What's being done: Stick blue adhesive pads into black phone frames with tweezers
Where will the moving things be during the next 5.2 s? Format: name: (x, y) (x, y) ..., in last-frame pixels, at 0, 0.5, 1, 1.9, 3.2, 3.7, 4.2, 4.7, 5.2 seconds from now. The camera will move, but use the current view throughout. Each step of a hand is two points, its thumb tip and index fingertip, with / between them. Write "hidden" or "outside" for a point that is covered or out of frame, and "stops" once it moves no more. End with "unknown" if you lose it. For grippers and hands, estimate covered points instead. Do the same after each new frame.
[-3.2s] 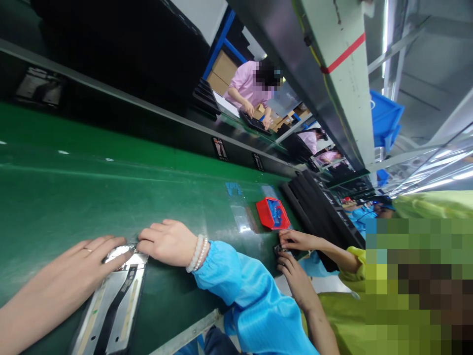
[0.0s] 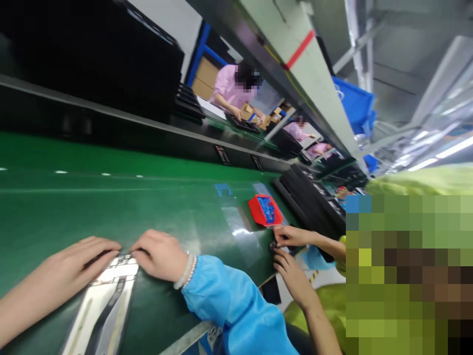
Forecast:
right hand: (129, 254)/(129, 251) (113, 263)/(119, 265) (111, 264)/(115, 264) (118, 261)/(124, 255) (134, 266)/(129, 259) (130, 267)/(127, 259) (131, 264)/(131, 265) (133, 268)/(133, 267) (135, 267)/(131, 268)

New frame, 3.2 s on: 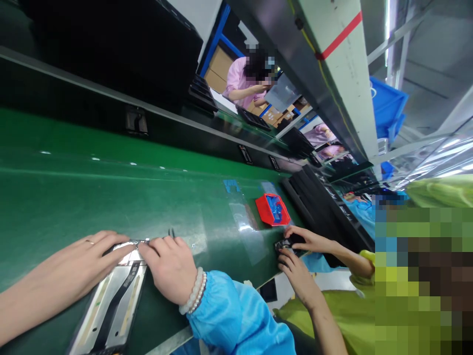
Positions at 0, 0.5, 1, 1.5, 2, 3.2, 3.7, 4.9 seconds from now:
left hand: (107, 264)/(135, 251) (114, 262)/(137, 251) (112, 261)/(135, 251) (116, 259)/(133, 254) (110, 255)/(131, 253) (127, 268)/(140, 256) (124, 264)/(142, 254) unknown
right hand: (146, 255)/(141, 247) (142, 255)/(139, 247) (143, 252)/(142, 253) (145, 256)/(144, 254) (146, 255)/(142, 256) (178, 256)/(168, 255) (159, 253)/(152, 246) (149, 258)/(145, 254)

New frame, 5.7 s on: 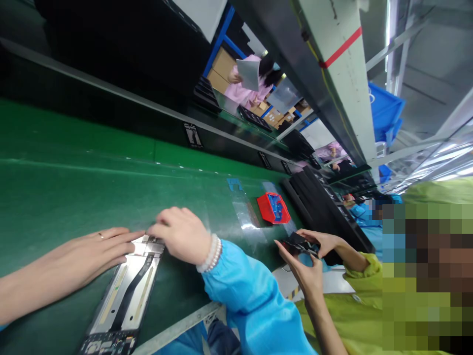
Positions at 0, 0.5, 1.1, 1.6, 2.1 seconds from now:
left hand: (121, 252)/(142, 246) (117, 255)/(145, 244) (126, 258)/(145, 244) stops
right hand: (151, 240)/(155, 236) (175, 246)/(166, 241) (158, 245)/(158, 249) (155, 243)/(154, 244) (161, 246)/(157, 247)

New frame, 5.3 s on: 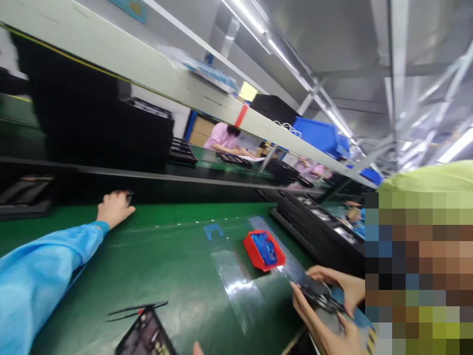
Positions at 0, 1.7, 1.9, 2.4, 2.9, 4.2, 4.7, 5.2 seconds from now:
black phone frame with flex cable: (123, 196) (142, 203) stops
black phone frame with flex cable: (148, 338) hidden outside stops
clear plastic sheet with blue pads: (233, 276) hidden hidden (203, 280) (169, 330) (188, 273) (204, 306) (204, 306)

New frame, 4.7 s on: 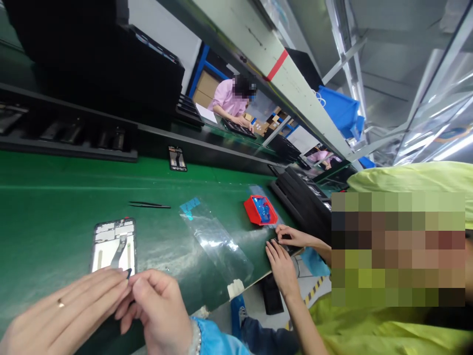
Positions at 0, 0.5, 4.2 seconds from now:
black phone frame with flex cable: (113, 254) (113, 254) (106, 291)
blue adhesive pad: (129, 274) (127, 279) (125, 257)
right hand: (136, 283)/(123, 292) (126, 270)/(133, 287) (128, 256)/(132, 261)

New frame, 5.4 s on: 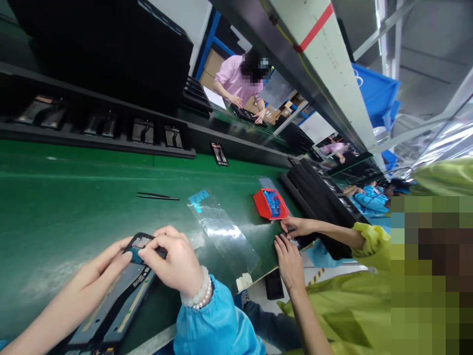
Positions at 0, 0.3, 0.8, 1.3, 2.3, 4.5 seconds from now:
black phone frame with flex cable: (117, 299) (118, 300) (119, 300) (116, 304) (127, 300) (122, 307)
blue adhesive pad: (136, 254) (137, 256) (134, 259) (129, 260) (126, 260) hidden
left hand: (135, 251)/(140, 243) (136, 256)/(139, 248) (136, 259)/(137, 247) (131, 257)/(128, 244) (120, 261)/(130, 245) (131, 254)/(139, 245)

